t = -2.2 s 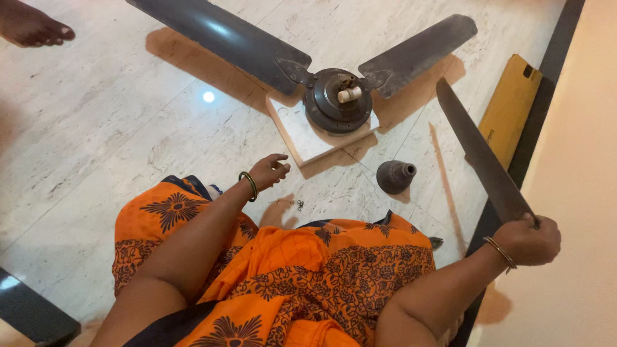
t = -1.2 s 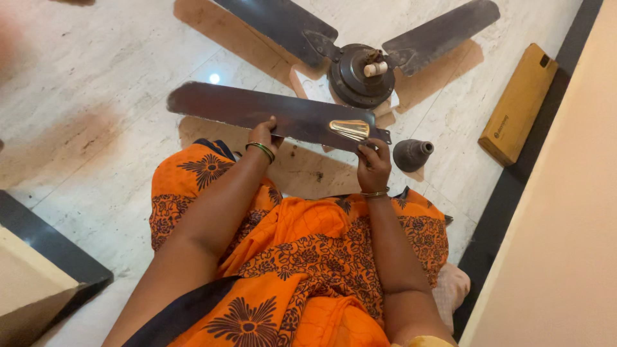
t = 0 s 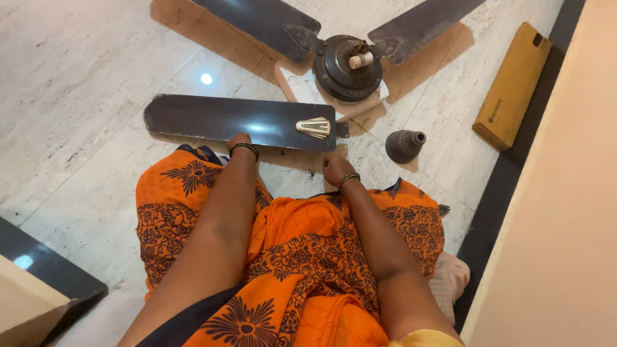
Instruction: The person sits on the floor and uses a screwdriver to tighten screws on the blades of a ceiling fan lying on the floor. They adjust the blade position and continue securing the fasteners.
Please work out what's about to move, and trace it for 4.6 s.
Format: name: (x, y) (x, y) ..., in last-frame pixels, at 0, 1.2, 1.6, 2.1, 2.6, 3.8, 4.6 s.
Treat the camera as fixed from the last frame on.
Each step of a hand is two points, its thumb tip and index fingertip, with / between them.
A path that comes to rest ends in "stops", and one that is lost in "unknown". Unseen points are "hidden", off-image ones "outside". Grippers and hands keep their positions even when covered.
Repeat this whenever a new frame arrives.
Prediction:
single dark fan blade with gold ornament: (243, 121) (249, 124) (232, 129) (220, 118) (221, 102) (205, 125) (182, 127)
ceiling fan motor with two blades: (348, 67) (348, 67) (348, 67) (350, 64) (335, 73) (351, 76) (335, 86)
white square block: (331, 93) (331, 93) (331, 93) (337, 87) (320, 108) (332, 102) (326, 112)
green-handled screwdriver: hidden (358, 185) (362, 170) hidden hidden hidden hidden
left hand: (243, 129)/(241, 136) (289, 122)/(282, 92) (275, 98)/(268, 103) (254, 81)/(248, 88) (234, 65)/(234, 76) (238, 96)/(234, 94) (214, 96)/(212, 95)
right hand: (326, 167)/(325, 166) (343, 154)/(346, 147) (350, 137)/(349, 137) (384, 87)/(392, 79) (357, 114)/(370, 114) (348, 109)/(348, 113) (347, 129)/(356, 136)

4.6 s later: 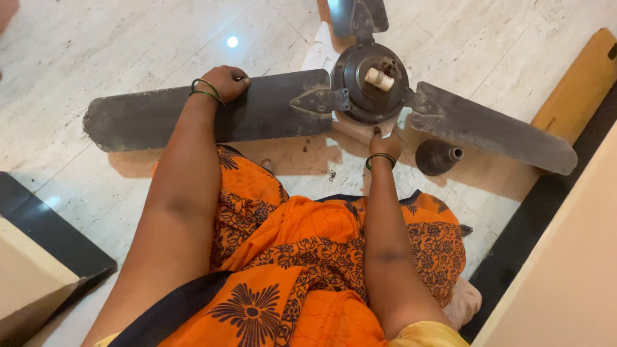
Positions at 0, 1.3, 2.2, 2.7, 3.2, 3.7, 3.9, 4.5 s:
single dark fan blade with gold ornament: (212, 111) (213, 121) (236, 133) (235, 129) (227, 132) (217, 136) (215, 136) (202, 137)
white square block: (357, 108) (355, 113) (359, 119) (330, 118) stops
green-handled screwdriver: hidden hidden hidden hidden hidden (359, 187) (356, 185) (345, 175)
left hand: (246, 83)/(245, 81) (241, 88)/(240, 88) (252, 104)/(248, 108) (259, 104)/(254, 97) (269, 100)/(262, 80) (269, 104)/(261, 81) (265, 102)/(261, 91) (254, 100)/(253, 89)
right hand: (377, 128)/(385, 136) (361, 131)/(370, 144) (346, 138)/(351, 140) (356, 168)/(360, 162) (330, 171)/(339, 162) (330, 174)/(329, 173) (331, 171)/(329, 170) (342, 150)/(339, 145)

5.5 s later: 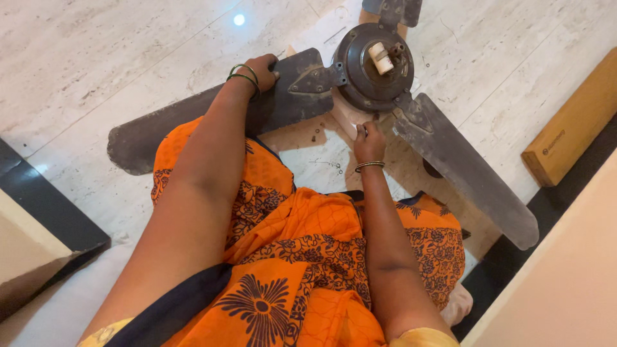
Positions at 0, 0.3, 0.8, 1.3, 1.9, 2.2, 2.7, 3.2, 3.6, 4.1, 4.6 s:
single dark fan blade with gold ornament: (222, 110) (220, 109) (207, 101) (206, 102) (192, 100) (189, 100) (186, 98) (186, 99) (189, 101) stops
small metal screw: (364, 130) (364, 131) hidden hidden (368, 92) (354, 74) (346, 70) stops
left hand: (278, 76)/(276, 62) (277, 75)/(276, 60) (276, 71)/(282, 54) (274, 70)/(282, 51) (271, 65)/(283, 42) stops
right hand: (359, 125)/(363, 126) (358, 125)/(362, 126) (357, 127)/(363, 128) (359, 121)/(361, 119) (363, 92)/(365, 87) (355, 77)/(354, 71) (349, 67)/(347, 67) (351, 64)/(345, 62) (351, 62)/(348, 61) (347, 61)/(350, 58) (347, 66)/(348, 64)

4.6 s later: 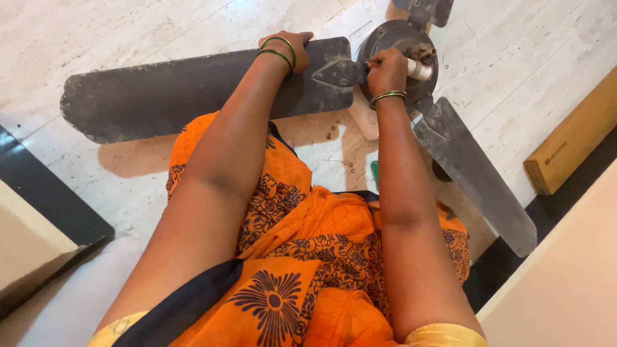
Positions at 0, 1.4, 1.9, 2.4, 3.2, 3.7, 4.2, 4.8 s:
single dark fan blade with gold ornament: (207, 93) (211, 97) (213, 96) (211, 97) (213, 96) (215, 97) (215, 99) (221, 97)
left hand: (296, 59)/(309, 35) (296, 61)/(312, 38) (296, 61)/(311, 35) (296, 61)/(310, 35) (310, 60)/(311, 35) stops

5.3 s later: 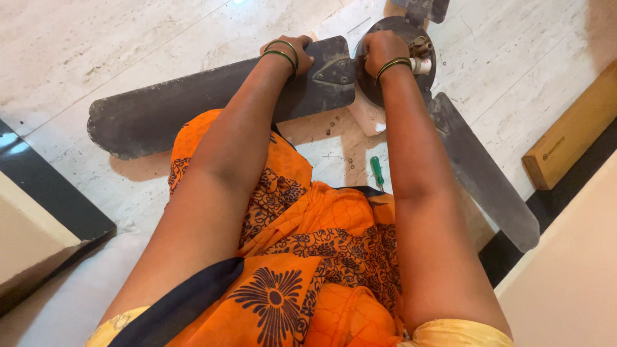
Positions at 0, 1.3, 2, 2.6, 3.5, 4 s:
green-handled screwdriver: (378, 174) (378, 174) (378, 174) (378, 174) (378, 161) (432, 84)
right hand: (372, 56)/(369, 54) (369, 53)/(368, 52) (365, 59)/(368, 56) (383, 46)/(382, 41) (373, 164)/(380, 157) (437, 79)/(452, 76)

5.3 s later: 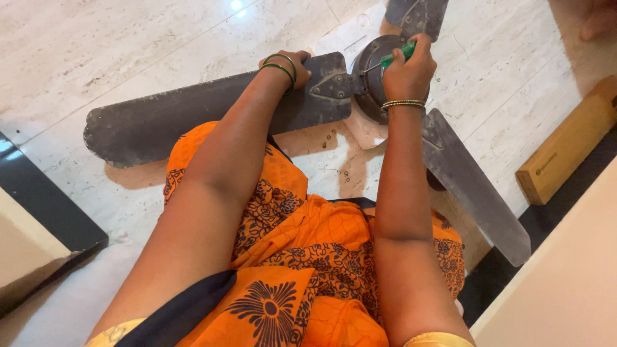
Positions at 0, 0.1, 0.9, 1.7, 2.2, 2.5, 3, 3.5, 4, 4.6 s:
green-handled screwdriver: (391, 58) (391, 58) (384, 62) (382, 66) (384, 63) (381, 63) (393, 61) (386, 63) stops
right hand: (396, 49)/(411, 39) (398, 51)/(408, 40) (391, 44)/(404, 41) (384, 46)/(393, 47) (391, 54)/(394, 42) (388, 50)/(395, 43) (403, 51)/(411, 46) (397, 53)/(403, 47) stops

